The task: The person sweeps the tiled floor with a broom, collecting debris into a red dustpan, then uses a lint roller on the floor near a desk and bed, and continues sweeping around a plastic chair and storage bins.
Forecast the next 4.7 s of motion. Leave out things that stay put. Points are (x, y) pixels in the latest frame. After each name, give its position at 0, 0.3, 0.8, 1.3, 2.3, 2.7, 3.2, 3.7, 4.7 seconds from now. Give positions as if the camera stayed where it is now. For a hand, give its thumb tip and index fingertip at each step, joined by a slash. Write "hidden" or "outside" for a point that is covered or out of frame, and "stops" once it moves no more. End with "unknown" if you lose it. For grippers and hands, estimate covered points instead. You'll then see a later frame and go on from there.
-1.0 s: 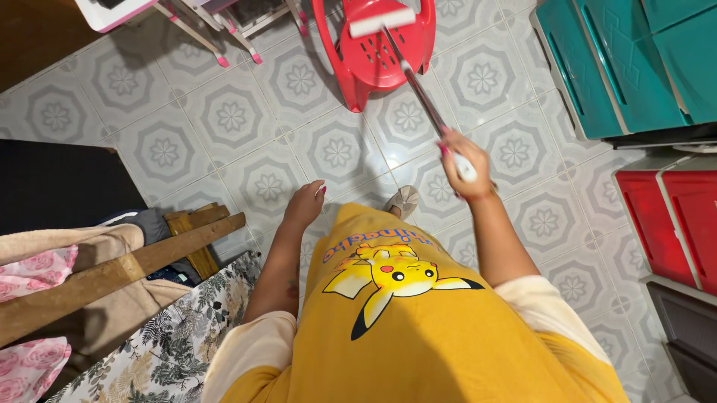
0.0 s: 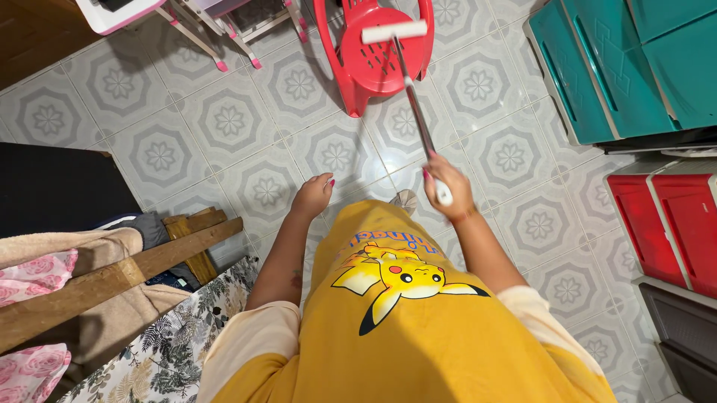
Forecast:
long-handled white lint roller: (410, 85) (408, 103) (401, 102) (396, 92) (410, 151) (403, 90) (415, 89) (420, 93) (415, 174)
left hand: (329, 185)/(331, 175) (328, 190)/(330, 180) (324, 191)/(327, 181) (320, 193)/(323, 182) (309, 203)/(311, 193) (319, 197)/(322, 186) (335, 190)/(337, 180) (341, 188)/(343, 178) (433, 212)/(446, 182)
right hand: (428, 175)/(426, 173) (433, 199)/(429, 197) (416, 193)/(413, 190) (400, 172)/(397, 170) (450, 254)/(447, 257) (416, 172)/(415, 171) (427, 179)/(425, 177) (431, 188)/(430, 186) (575, 212)/(552, 217)

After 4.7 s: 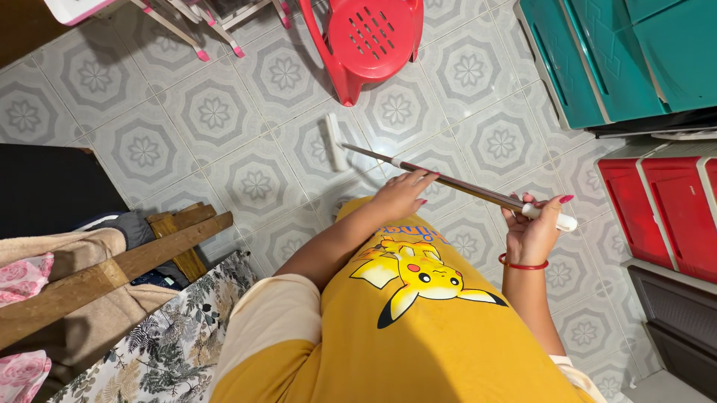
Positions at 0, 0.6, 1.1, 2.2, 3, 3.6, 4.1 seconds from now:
long-handled white lint roller: (401, 165) (359, 151) (353, 159) (429, 121) (402, 40) (403, 68) (393, 60)
left hand: (420, 203)/(433, 172) (321, 143)/(319, 136) (392, 170)/(394, 164) (436, 201)/(458, 183) (457, 143)/(452, 136) (342, 110)/(326, 85) (292, 102)/(282, 86)
right hand: (561, 200)/(539, 206) (570, 196)/(533, 195) (424, 175)/(420, 176) (436, 198)/(437, 190) (435, 129)/(432, 106) (424, 123)/(422, 126) (392, 115)/(392, 118)

